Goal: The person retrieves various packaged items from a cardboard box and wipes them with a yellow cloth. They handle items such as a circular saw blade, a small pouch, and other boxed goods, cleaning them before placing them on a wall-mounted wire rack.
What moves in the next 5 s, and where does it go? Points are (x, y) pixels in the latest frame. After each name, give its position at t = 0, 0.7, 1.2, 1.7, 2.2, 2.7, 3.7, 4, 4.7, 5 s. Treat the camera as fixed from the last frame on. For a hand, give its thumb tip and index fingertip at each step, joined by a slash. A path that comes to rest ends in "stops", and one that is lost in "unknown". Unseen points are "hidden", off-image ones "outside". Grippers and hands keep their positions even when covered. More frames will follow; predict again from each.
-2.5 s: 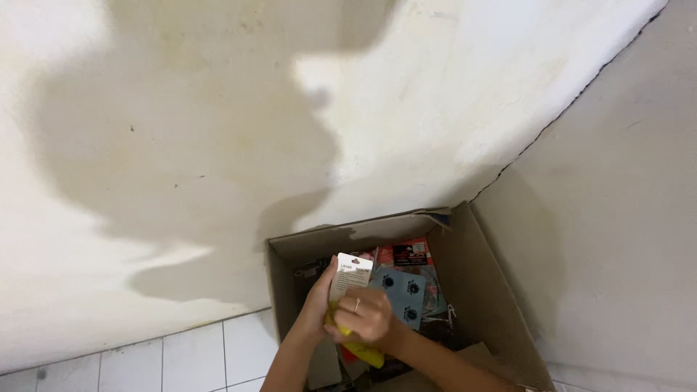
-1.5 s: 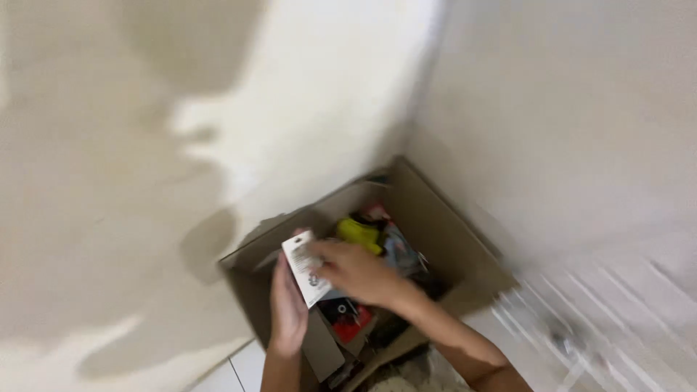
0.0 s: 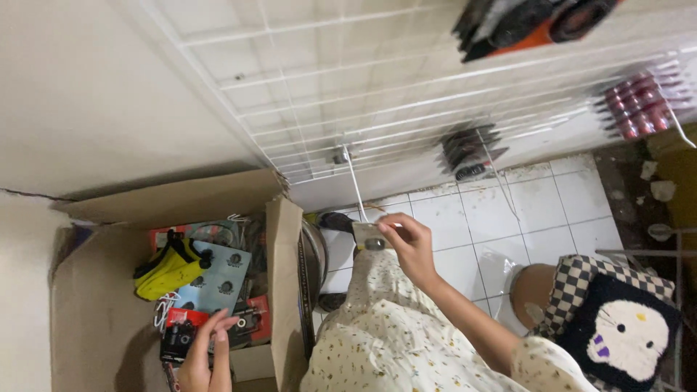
small white blister card with metal part: (372, 237) (341, 181) (331, 170) (331, 170) (331, 170) (331, 170) (331, 170) (331, 170) hidden hidden
yellow cloth with black trim: (170, 269) (170, 269) (170, 269) (170, 269) (161, 285) (170, 317) (263, 333) (232, 325) (176, 306) (157, 320)
orange drill bit pack with white back: (253, 362) (253, 362) (253, 362) (253, 362) (253, 362) (253, 362) (253, 362) (232, 359) (119, 371) (118, 375)
left hand: (222, 336)/(225, 316) (248, 340)/(249, 320) (216, 357)/(207, 336) outside outside outside outside outside outside outside
right hand: (378, 228)/(376, 227) (357, 179)/(354, 179) (360, 176)/(367, 172) (249, 354)/(259, 357) (178, 280)/(161, 265) (175, 307)/(139, 323) (252, 362)/(251, 362) (219, 357)/(215, 356) (109, 332)/(114, 321) (72, 327)/(82, 332)

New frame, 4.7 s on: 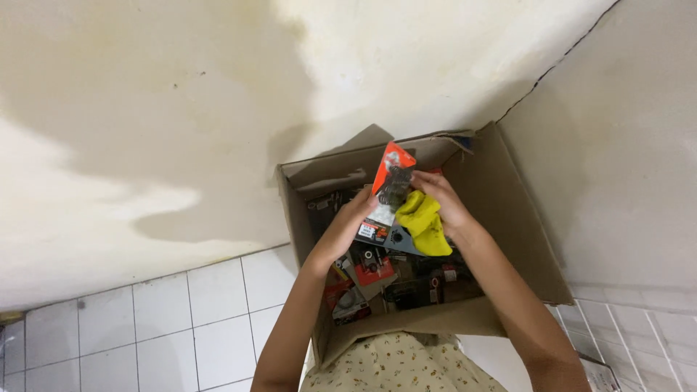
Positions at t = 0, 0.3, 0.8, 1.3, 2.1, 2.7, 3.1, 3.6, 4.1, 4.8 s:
yellow cloth with black trim: (424, 223) (429, 221) (391, 210) (390, 201) (384, 203) (365, 233) (364, 236) (383, 201) (381, 224) (359, 255)
orange drill bit pack with white back: (386, 196) (385, 198) (371, 218) (367, 224) (368, 215) (362, 212) (363, 214) (366, 218) (355, 205) (343, 213)
left hand: (385, 197)/(395, 180) (383, 221)/(373, 179) (365, 235)/(361, 186) (364, 218)/(363, 166) (350, 193)/(357, 178) (348, 191)/(359, 184) (357, 194)/(366, 180) (368, 195)/(375, 176) (336, 191)/(344, 179) (307, 184)/(329, 170)
right hand: (410, 181)/(407, 176) (433, 167)/(419, 168) (378, 221)/(382, 201) (384, 212)/(392, 191) (377, 214)/(381, 195) (368, 238)/(367, 219) (363, 239)/(365, 219) (373, 211)/(379, 192) (381, 215)/(383, 202) (353, 254)/(361, 234)

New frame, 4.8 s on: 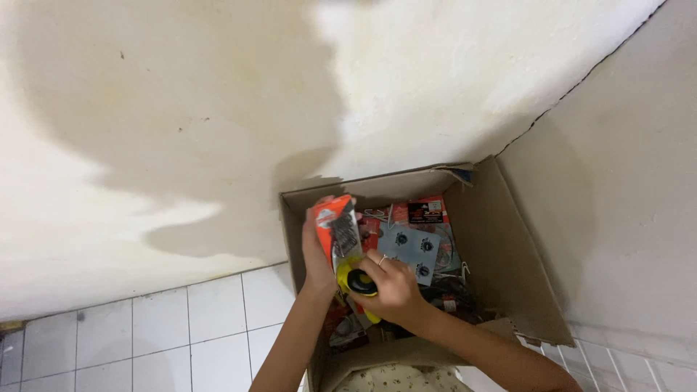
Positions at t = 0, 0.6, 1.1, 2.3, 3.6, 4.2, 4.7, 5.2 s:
yellow cloth with black trim: (358, 283) (367, 272) (364, 296) (394, 244) (376, 267) (375, 273) (377, 285) (393, 266)
orange drill bit pack with white back: (343, 240) (332, 235) (329, 234) (365, 257) (325, 242) (325, 239) (320, 232) (324, 240)
left hand: (308, 211)/(330, 197) (284, 222)/(326, 194) (279, 223)/(316, 191) (347, 221)/(364, 217) (267, 239)/(308, 200) (271, 222)/(300, 200) (300, 225)/(309, 200) (294, 234)/(310, 194)
right hand: (352, 282)/(360, 262) (357, 270)/(371, 257) (358, 294)/(361, 273) (384, 239)/(388, 227) (368, 262)/(371, 248) (366, 262)/(364, 230) (367, 283)/(360, 255) (391, 250)/(394, 234)

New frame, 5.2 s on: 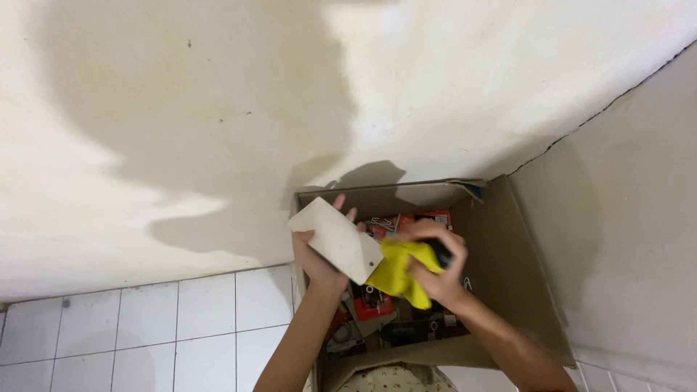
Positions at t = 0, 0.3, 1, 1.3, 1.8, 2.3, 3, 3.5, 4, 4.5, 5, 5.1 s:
yellow cloth with black trim: (404, 270) (381, 258) (370, 264) (363, 293) (375, 294) (365, 283) (374, 247) (379, 255) (382, 251) (370, 257) (363, 289) (364, 282)
orange drill bit pack with white back: (335, 240) (346, 245) (369, 253) (362, 246) (368, 252) (364, 252) (357, 257) (361, 260) (366, 260) (354, 251) stops
left hand: (308, 230)/(325, 194) (320, 222)/(352, 197) (355, 233)/(365, 214) (345, 216)/(379, 211) (362, 219)/(388, 211) (359, 227)/(378, 224) (347, 216)/(375, 206) (355, 222)/(374, 229) (357, 230)/(371, 227) (339, 219)/(363, 199) (347, 219)/(362, 201) (339, 215)/(359, 197)
right hand: (403, 254)/(407, 239) (379, 255)/(383, 232) (353, 262)/(351, 241) (339, 301)/(337, 269) (331, 322)/(323, 297) (338, 305)/(325, 286) (364, 247)/(363, 237) (372, 233)/(372, 223) (372, 231)/(374, 219) (360, 246)/(362, 238) (335, 313)/(328, 307) (340, 315)/(331, 308)

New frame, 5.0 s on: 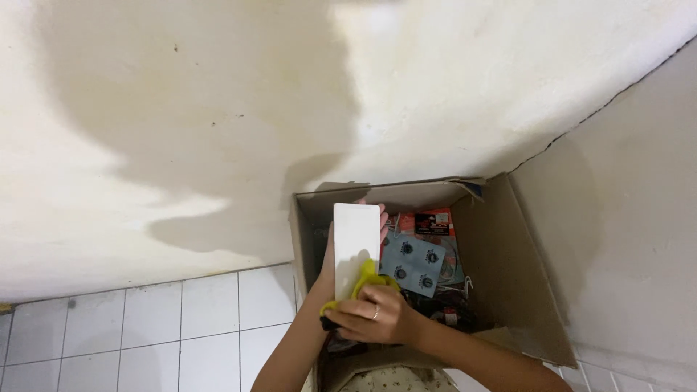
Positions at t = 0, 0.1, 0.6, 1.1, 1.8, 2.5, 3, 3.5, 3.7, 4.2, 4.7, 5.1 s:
yellow cloth with black trim: (364, 290) (365, 283) (387, 281) (356, 284) (394, 249) (400, 245) (373, 283) (395, 252) (375, 248) (376, 234) (388, 277) (398, 271)
orange drill bit pack with white back: (356, 253) (353, 251) (341, 245) (360, 245) (378, 253) (369, 276) (373, 254) (369, 262) (357, 251) (360, 253) (374, 216) (347, 223)
left hand: (347, 219)/(362, 200) (338, 215)/(358, 196) (316, 211)/(338, 195) (340, 215)/(364, 200) (374, 225)/(399, 216) (373, 239)/(388, 227) (368, 292)/(379, 228) (365, 228)/(384, 217) (346, 218)/(372, 202) (336, 219)/(368, 202) (325, 213)/(336, 206) (312, 217)/(335, 190)
right hand: (336, 315)/(329, 309) (341, 317)/(332, 310) (383, 277)/(386, 267) (330, 304)/(328, 268) (353, 269)/(343, 253) (376, 249)/(371, 222) (333, 331)/(313, 323) (385, 234)/(393, 228) (356, 286)/(351, 273) (363, 272)/(352, 243) (400, 248)/(406, 224) (400, 231)/(402, 211)

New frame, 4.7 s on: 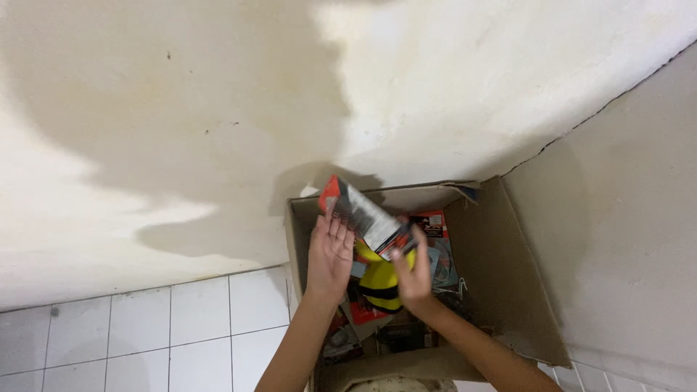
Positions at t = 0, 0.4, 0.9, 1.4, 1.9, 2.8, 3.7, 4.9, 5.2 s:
yellow cloth with black trim: (382, 280) (392, 274) (389, 239) (395, 237) (396, 239) (393, 248) (378, 248) (400, 253) (406, 247)
orange drill bit pack with white back: (367, 219) (340, 226) (364, 245) (375, 255) (368, 258) (373, 266) (369, 254) (366, 250) (375, 257)
left hand: (318, 216)/(329, 208) (306, 221)/(328, 193) (359, 223)/(361, 211) (367, 219)/(369, 223) (337, 216)/(362, 215) (363, 227)/(362, 224) (345, 221)/(361, 221) (328, 216)/(362, 211) (366, 226)/(376, 217)
right hand: (394, 250)/(399, 226) (393, 234)/(396, 213) (383, 241)/(378, 222) (388, 239)/(383, 222) (390, 239)/(383, 225) (388, 248)/(377, 237) (368, 269)/(360, 257) (394, 242)/(382, 236) (401, 236)/(395, 222)

